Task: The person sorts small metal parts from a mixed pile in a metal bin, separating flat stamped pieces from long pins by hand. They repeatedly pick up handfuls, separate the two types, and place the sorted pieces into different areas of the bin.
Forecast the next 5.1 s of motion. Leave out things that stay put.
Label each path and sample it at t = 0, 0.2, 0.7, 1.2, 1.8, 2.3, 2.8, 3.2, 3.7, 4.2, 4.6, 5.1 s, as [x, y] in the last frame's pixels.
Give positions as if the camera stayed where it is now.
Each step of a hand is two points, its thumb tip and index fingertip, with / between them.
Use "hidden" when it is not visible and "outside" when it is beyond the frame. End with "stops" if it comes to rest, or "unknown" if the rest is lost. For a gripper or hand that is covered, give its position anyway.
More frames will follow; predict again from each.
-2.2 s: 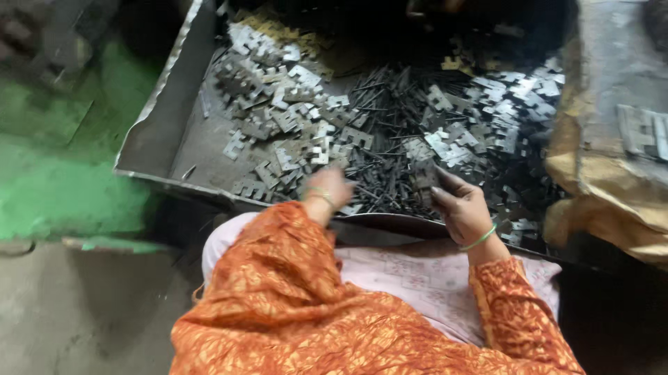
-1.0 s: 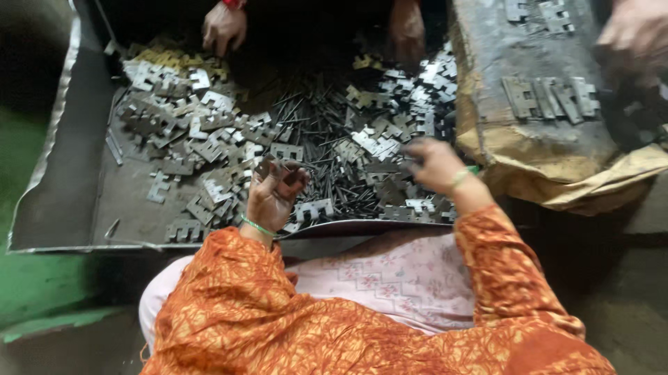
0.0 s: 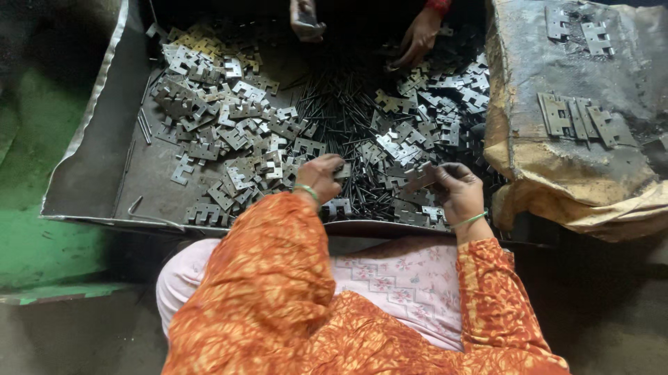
notched metal hinge plate: [420, 179] [430, 184] [374, 188] [435, 144] [623, 121] [620, 122] [620, 122] hidden hidden hidden hidden hidden
notched metal hinge plate: [340, 170] [309, 161] [331, 199] hidden hidden hidden hidden hidden hidden hidden hidden hidden
notched metal hinge plate: hidden hidden hidden hidden hidden hidden [413, 165] [446, 158] [355, 192] [417, 183] [558, 122] [620, 130]
notched metal hinge plate: hidden hidden hidden hidden [327, 200] [321, 188] [334, 159] [353, 165] hidden hidden hidden hidden
left hand: [342, 173]/[341, 167] [321, 159]/[328, 158] [330, 184]/[346, 179] [355, 205]/[341, 179] [334, 206]/[327, 196] [331, 189]/[333, 179] [341, 154]/[340, 152] [361, 170]/[351, 165] [338, 175]/[350, 175] [292, 198]/[289, 194] [313, 207]/[311, 199] [315, 176]/[313, 178]
right hand: [438, 171]/[439, 169] [438, 172]/[435, 167] [376, 208]/[367, 198] [433, 153]/[436, 137] [625, 102]/[626, 93] [410, 181]/[405, 162] [417, 172]/[411, 156] [447, 162]/[438, 145] [365, 203]/[357, 177] [414, 180]/[408, 162] [560, 130]/[566, 122] [522, 135]/[512, 119]

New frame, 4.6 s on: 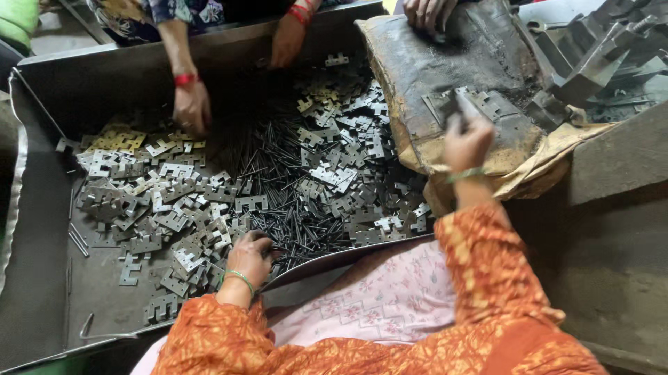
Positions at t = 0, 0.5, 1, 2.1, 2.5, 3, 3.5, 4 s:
notched metal hinge plate: [451, 108] [500, 99] [500, 99] hidden hidden hidden hidden hidden
notched metal hinge plate: hidden hidden hidden [313, 229] [382, 150] [503, 89] [505, 94] hidden
notched metal hinge plate: hidden [246, 230] [294, 213] hidden hidden hidden hidden hidden
notched metal hinge plate: hidden hidden hidden hidden hidden hidden [242, 227] [254, 240]
left hand: [274, 255]/[270, 248] [261, 227]/[261, 230] [297, 219]/[287, 209] [299, 209]/[311, 208] [260, 260]/[253, 257] [252, 256]/[253, 254] [258, 254]/[261, 251] [268, 243]/[263, 238]
right hand: [455, 114]/[457, 106] [426, 129]/[413, 118] [371, 205]/[364, 199] [322, 233]/[310, 210] [391, 160]/[389, 135] [499, 87]/[498, 75] [373, 194]/[365, 186] [362, 184]/[361, 180]

